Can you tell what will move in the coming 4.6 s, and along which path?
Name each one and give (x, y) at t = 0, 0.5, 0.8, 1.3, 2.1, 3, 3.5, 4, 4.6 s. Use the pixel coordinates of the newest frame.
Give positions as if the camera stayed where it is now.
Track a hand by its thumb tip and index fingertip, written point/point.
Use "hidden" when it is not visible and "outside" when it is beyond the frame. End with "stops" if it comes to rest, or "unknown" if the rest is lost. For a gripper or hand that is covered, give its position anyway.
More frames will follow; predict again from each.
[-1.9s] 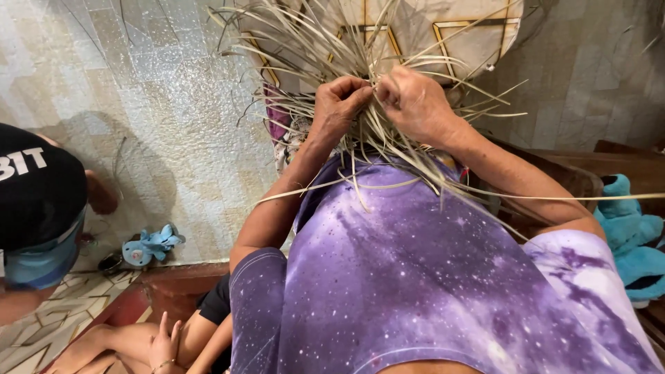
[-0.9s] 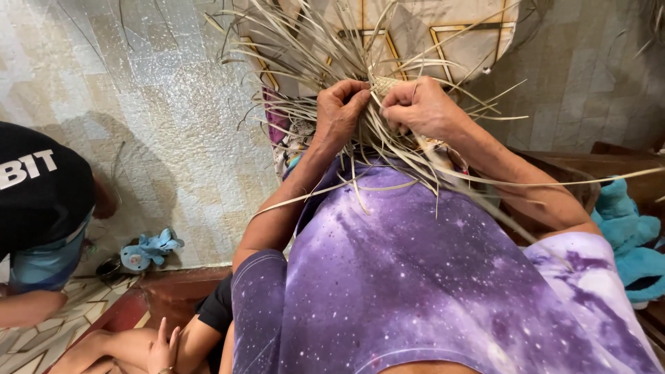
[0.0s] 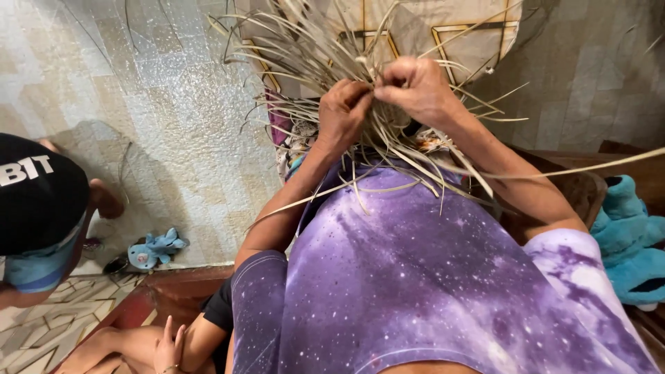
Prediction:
left hand: (373, 93)/(373, 93) (374, 91)/(371, 97) (377, 94)/(376, 97) (370, 98)/(368, 104) (371, 93)/(367, 106) (383, 87)/(379, 79) (271, 5)/outside (356, 104)/(356, 97) (361, 99)/(361, 101)
right hand: (378, 91)/(383, 96) (397, 106)/(393, 110) (385, 114)/(389, 113) (375, 75)/(362, 71) (383, 81)/(392, 89) (382, 125)/(388, 132) (377, 121)/(404, 131) (376, 125)/(383, 135) (377, 135)/(386, 145)

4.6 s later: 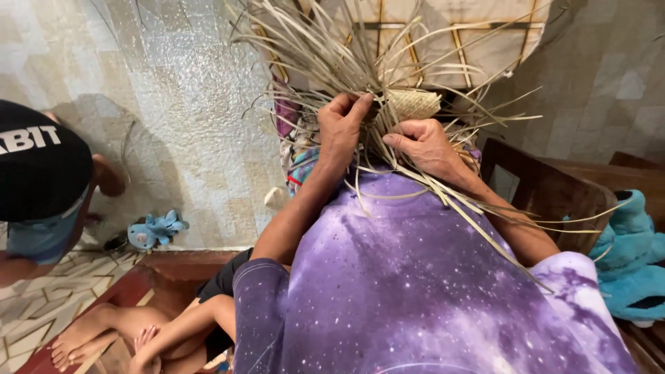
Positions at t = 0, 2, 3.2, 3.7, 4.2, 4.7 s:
woven straw piece with loose strands: (397, 104) outside (405, 51) (388, 66) (414, 84) (414, 83)
right hand: (384, 138)/(392, 149) (411, 55)/(422, 74) (412, 53)/(417, 30) (365, 97)/(380, 17) outside (406, 123)/(419, 91)

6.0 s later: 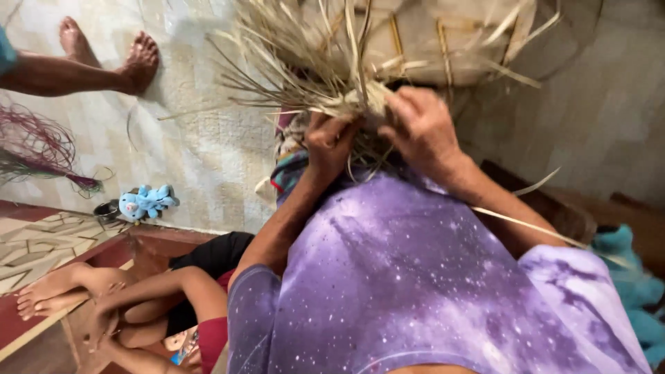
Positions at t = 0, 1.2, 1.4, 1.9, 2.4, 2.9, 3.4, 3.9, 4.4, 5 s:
woven straw piece with loose strands: (374, 104) (349, 135) (352, 131) (354, 118) (365, 113) (361, 108) (361, 108) (368, 119) (375, 106) (370, 107)
left hand: (364, 121)/(359, 120) (334, 145)/(329, 145) (335, 139)/(328, 140) (343, 129)/(340, 122) (349, 129)/(343, 117) (353, 128)/(346, 97) (355, 128)/(341, 111) (354, 126)/(353, 124) (356, 116)/(348, 122) (348, 109)/(350, 111)
right hand: (383, 132)/(386, 98) (336, 84)/(348, 94) (332, 70)/(332, 68) (314, 134)/(319, 117) (399, 88)/(423, 82) (355, 138)/(364, 112) (328, 108)/(333, 95) (343, 89)/(345, 92) (373, 56)/(376, 54) (375, 111)/(380, 93)

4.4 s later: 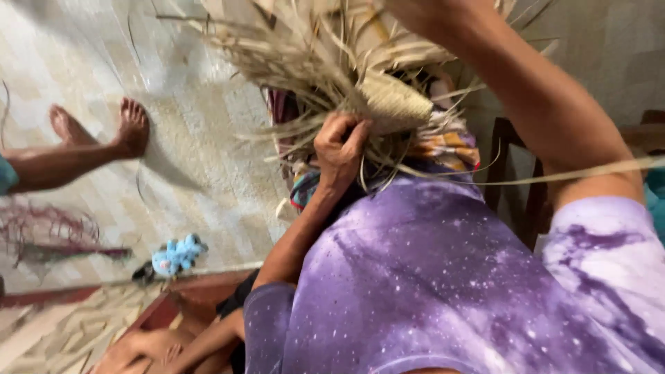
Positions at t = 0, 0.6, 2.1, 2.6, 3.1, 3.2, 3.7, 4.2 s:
woven straw piece with loose strands: (384, 102) (380, 104) (367, 109) (368, 108) (367, 108) (367, 108) (366, 108) (357, 108)
left hand: (368, 118)/(361, 127) (358, 114)/(359, 114) (360, 124)/(347, 118) (362, 123)/(347, 124) (360, 125)/(349, 121) (360, 125)/(349, 116) (361, 124)/(347, 120) (357, 117)/(335, 118)
right hand: (374, 52)/(378, 49) (386, 107)/(388, 87) (372, 113)/(371, 101) (372, 112)/(372, 100) (372, 111)/(372, 99) (371, 110)/(372, 99) (367, 112)/(368, 104) (358, 114)/(351, 105)

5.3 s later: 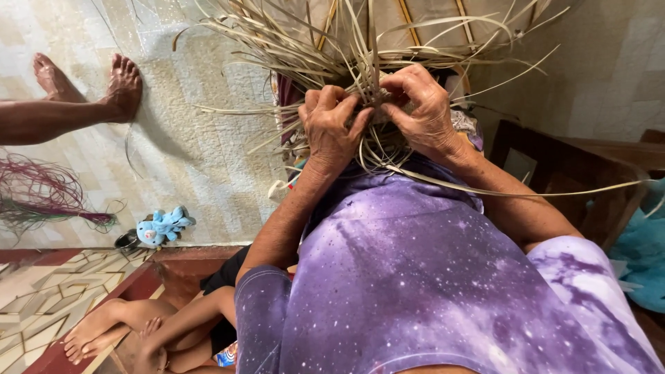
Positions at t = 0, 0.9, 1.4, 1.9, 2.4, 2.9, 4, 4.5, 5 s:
woven straw piece with loose strands: (376, 93) (375, 95) (375, 94) (372, 96) (368, 95) (377, 98) (377, 99) (373, 119) (378, 112)
left hand: (371, 108)/(359, 97) (372, 108)/(341, 72) (356, 108)/(355, 98) (357, 105)/(350, 102) (326, 116)/(315, 118) (371, 116)/(360, 114) (344, 120)/(351, 104) (333, 104)/(330, 97) outside
right hand: (383, 101)/(379, 85) (381, 102)/(379, 85) (385, 99)/(383, 83) (371, 108)/(377, 89) (367, 113)/(366, 103) (370, 104)/(377, 101) (390, 123)/(389, 108) (388, 140)/(383, 115) (394, 127)/(389, 102)

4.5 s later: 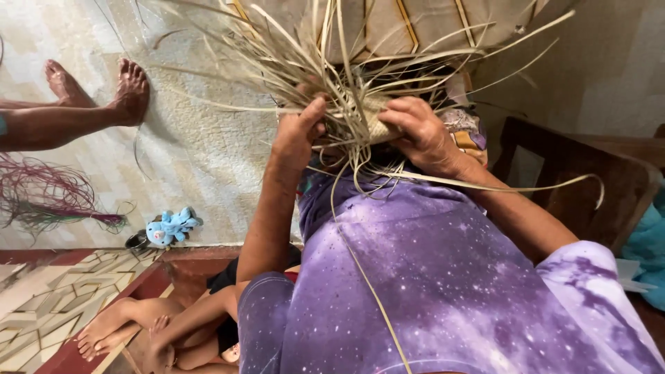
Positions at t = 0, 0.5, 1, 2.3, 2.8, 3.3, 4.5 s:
woven straw piece with loose strands: (370, 118) (375, 110) (371, 103) (374, 100) (371, 97) (380, 101) (387, 94)
left hand: (329, 104)/(327, 97) outside (361, 123)/(347, 120) (364, 117)/(363, 112) (363, 115)/(360, 114) (366, 117)/(366, 115) (370, 110)/(369, 106)
right hand: (386, 139)/(380, 114) (392, 126)/(385, 100) (388, 117)/(377, 84) (398, 106)/(380, 83) (359, 103)/(360, 99) (358, 150)/(362, 145) (372, 124)/(375, 120)

